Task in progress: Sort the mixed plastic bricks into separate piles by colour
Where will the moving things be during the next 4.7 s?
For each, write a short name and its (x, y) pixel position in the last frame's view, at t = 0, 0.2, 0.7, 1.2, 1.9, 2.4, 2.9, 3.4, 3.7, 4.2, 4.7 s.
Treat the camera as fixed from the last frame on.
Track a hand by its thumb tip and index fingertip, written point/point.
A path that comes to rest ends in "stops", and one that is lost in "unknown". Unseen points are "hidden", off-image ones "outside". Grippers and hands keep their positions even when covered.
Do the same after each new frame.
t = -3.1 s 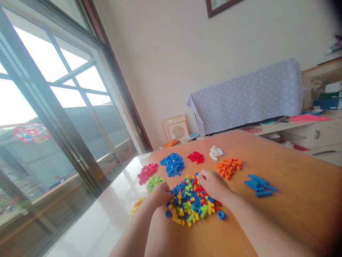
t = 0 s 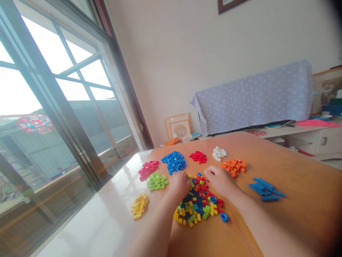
left hand: (187, 182)/(188, 179) (175, 178)/(175, 176) (150, 178)/(153, 177) (169, 181)/(171, 178) (195, 213)/(196, 203) (187, 195)/(189, 194) (185, 195)/(187, 192) (185, 195)/(186, 191) (165, 181)/(166, 179) (165, 181)/(166, 180) (177, 188)/(180, 185)
right hand: (207, 171)/(211, 180) (206, 171)/(210, 180) (205, 172)/(209, 180) (205, 173)/(208, 182) (213, 218)/(208, 209) (207, 194)/(210, 198) (203, 193)/(207, 196) stops

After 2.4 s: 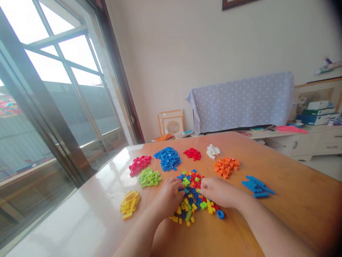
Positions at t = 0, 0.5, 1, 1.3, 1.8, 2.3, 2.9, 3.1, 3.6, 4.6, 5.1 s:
small teal brick: hidden hidden hidden hidden hidden hidden (170, 185) (169, 184) (172, 177) (119, 182) (104, 195)
left hand: (184, 193)/(186, 192) (182, 193)/(184, 190) (182, 193)/(183, 189) (160, 178)/(161, 176) (160, 178)/(161, 176) (174, 185)/(176, 182) (174, 190)/(176, 184) (173, 189)/(175, 184) (174, 181)/(174, 175) (124, 179)/(124, 178) (104, 196)/(99, 191)

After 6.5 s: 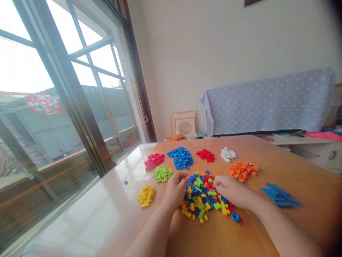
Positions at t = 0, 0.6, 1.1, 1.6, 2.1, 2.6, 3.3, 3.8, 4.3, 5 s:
small blue brick: hidden hidden hidden (192, 176) (186, 174) (181, 167) (179, 154) hidden hidden hidden
left hand: (188, 181)/(189, 178) (185, 184)/(188, 180) (192, 194)/(198, 191) (191, 177)/(192, 173) (187, 176)/(186, 172) (183, 171)/(180, 166) (182, 157)/(179, 154) (181, 162)/(180, 160) (211, 202)/(201, 181) (195, 185)/(198, 186)
right hand: (219, 188)/(218, 191) (217, 198)/(217, 196) (219, 189)/(220, 192) (211, 181)/(212, 185) (211, 184)/(212, 187) (213, 180)/(213, 183) (215, 176)/(214, 182) (219, 174)/(218, 179) (213, 184)/(214, 182) (214, 179)/(210, 181)

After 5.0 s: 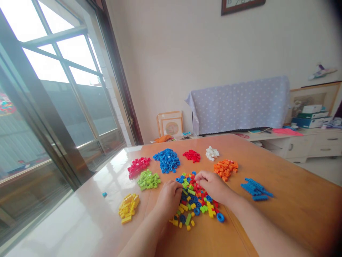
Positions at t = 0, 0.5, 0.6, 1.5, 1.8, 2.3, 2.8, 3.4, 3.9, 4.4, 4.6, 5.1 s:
small red brick: hidden hidden hidden hidden hidden (197, 180) (195, 181) (196, 164) hidden hidden hidden hidden
left hand: (181, 190)/(184, 190) (182, 190)/(186, 189) (183, 190)/(187, 189) (189, 196)/(196, 191) (189, 197)/(192, 195) (187, 194)/(191, 192) (187, 194)/(190, 193) (185, 197)/(186, 196) (184, 197)/(184, 198) (183, 196)/(183, 197) (182, 197)/(182, 196) (177, 194)/(178, 192)
right hand: (200, 182)/(196, 184) (208, 185)/(205, 185) (205, 187)/(203, 187) (203, 187)/(202, 188) (203, 186)/(203, 188) (199, 180)/(200, 183) (197, 183)/(196, 180) (198, 166)/(197, 165) unknown

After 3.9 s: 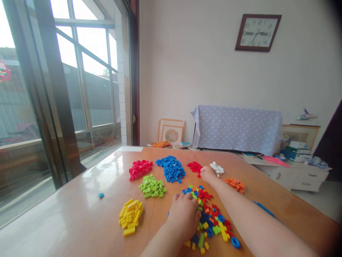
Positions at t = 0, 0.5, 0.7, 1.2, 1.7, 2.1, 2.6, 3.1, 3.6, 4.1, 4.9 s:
left hand: (200, 212)/(198, 213) (199, 211)/(197, 212) (196, 212)/(195, 210) (189, 207)/(190, 206) (192, 201)/(192, 204) (194, 201)/(193, 204) (166, 183)/(165, 185) (160, 184)/(158, 186) (179, 187)/(180, 189) (187, 199)/(191, 194) (193, 208)/(190, 202)

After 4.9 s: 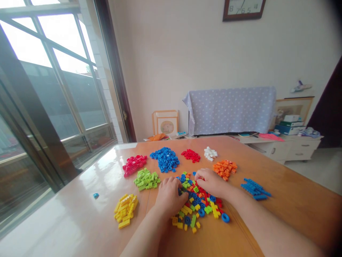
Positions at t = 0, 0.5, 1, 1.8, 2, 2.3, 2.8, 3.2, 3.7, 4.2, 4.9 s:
left hand: (185, 194)/(181, 190) (181, 194)/(182, 191) (180, 193)/(181, 191) (182, 188)/(186, 186) (186, 189)/(189, 185) (191, 190)/(193, 187) (186, 188)/(189, 189) (190, 185)/(188, 184) (191, 183)/(187, 182) stops
right hand: (200, 181)/(198, 184) (207, 176)/(205, 178) (207, 182)/(207, 185) (205, 188)/(206, 188) (199, 184)/(200, 185) (194, 185)/(194, 187) (209, 187)/(205, 186) (208, 190)/(204, 189) (208, 188)/(206, 188) (196, 178)/(194, 177) (191, 182)/(192, 180)

